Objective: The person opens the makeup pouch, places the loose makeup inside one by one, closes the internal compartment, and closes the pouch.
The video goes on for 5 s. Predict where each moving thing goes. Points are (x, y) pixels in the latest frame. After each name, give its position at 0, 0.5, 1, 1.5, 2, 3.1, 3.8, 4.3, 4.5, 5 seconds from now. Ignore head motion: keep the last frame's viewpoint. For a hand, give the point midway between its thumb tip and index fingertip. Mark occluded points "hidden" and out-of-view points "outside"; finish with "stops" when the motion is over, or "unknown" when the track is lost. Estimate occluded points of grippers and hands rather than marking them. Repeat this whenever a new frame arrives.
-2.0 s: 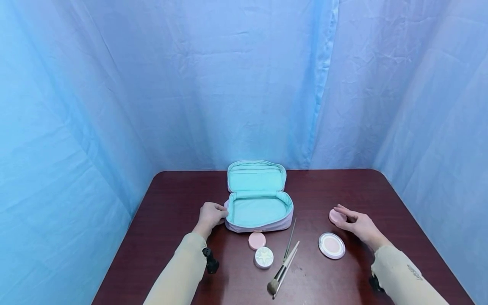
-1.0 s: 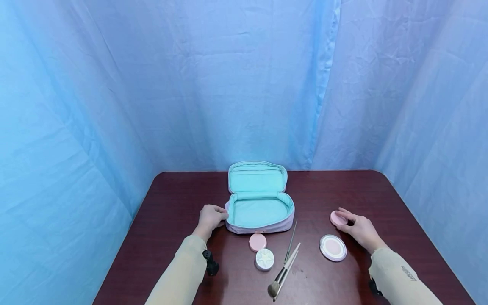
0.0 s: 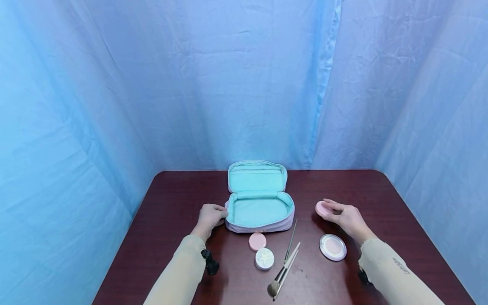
round pink makeup case: (324, 209) (311, 203) (295, 200) (283, 204) (280, 212) (276, 217) stops
right hand: (322, 208) (309, 202) (292, 198) (282, 204) (280, 212) (279, 215) (283, 213) (279, 227) (276, 234) (269, 249)

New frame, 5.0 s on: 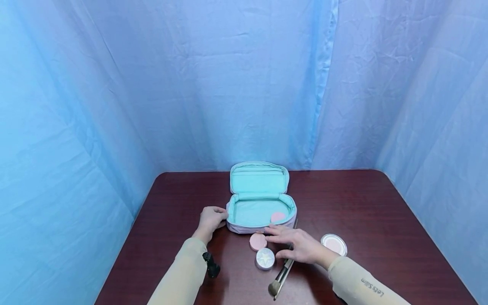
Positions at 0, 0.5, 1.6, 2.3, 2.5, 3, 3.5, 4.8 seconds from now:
small white patterned jar: (265, 258) (265, 258) (266, 254) (271, 230) (273, 223) (279, 210) (279, 203) (276, 202)
right hand: (272, 247) (267, 258) (266, 258) (272, 236) (273, 229) (277, 213) (276, 205) (274, 203)

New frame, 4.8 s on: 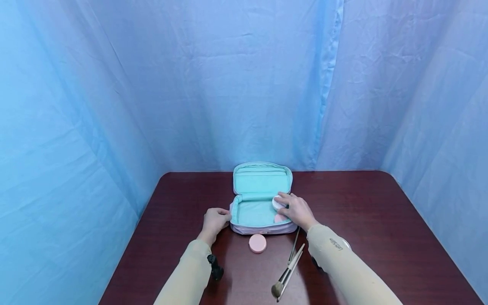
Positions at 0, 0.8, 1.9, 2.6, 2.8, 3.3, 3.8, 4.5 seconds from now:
right hand: (277, 203) (279, 205) (267, 232) (260, 251) (260, 254) stops

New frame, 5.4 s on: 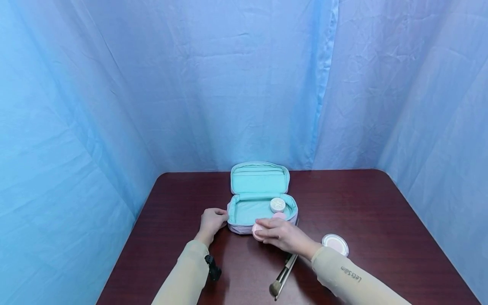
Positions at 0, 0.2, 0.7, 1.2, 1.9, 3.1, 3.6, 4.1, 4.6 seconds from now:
round peach-pink makeup case: (260, 231) (262, 225) (266, 215) (267, 213) (266, 214) (265, 214) (264, 215) (264, 217) (263, 219)
right hand: (261, 237) (263, 231) (266, 220) (265, 217) stops

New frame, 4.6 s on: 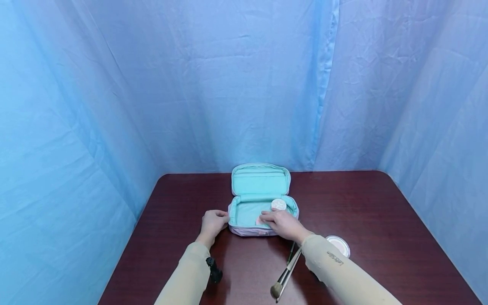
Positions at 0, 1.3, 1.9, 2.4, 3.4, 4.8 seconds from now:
right hand: (262, 219) (304, 238) (318, 249) (325, 253) (330, 253) (332, 255)

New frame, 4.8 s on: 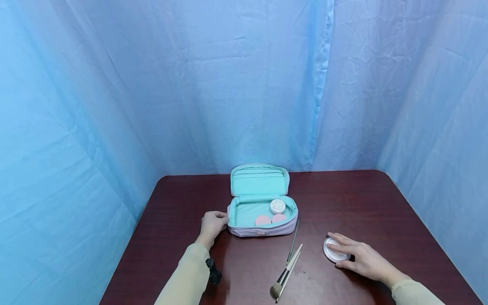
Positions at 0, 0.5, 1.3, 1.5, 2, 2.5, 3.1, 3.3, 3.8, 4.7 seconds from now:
large white-rimmed powder compact: (336, 250) (336, 249) (330, 244) (329, 243) (322, 234) (314, 227) (302, 218) (296, 215) (287, 210) (275, 206)
right hand: (332, 254) (331, 254) (326, 250) (324, 248) (318, 240) (311, 232) (299, 223) (295, 220) (284, 215) (272, 210)

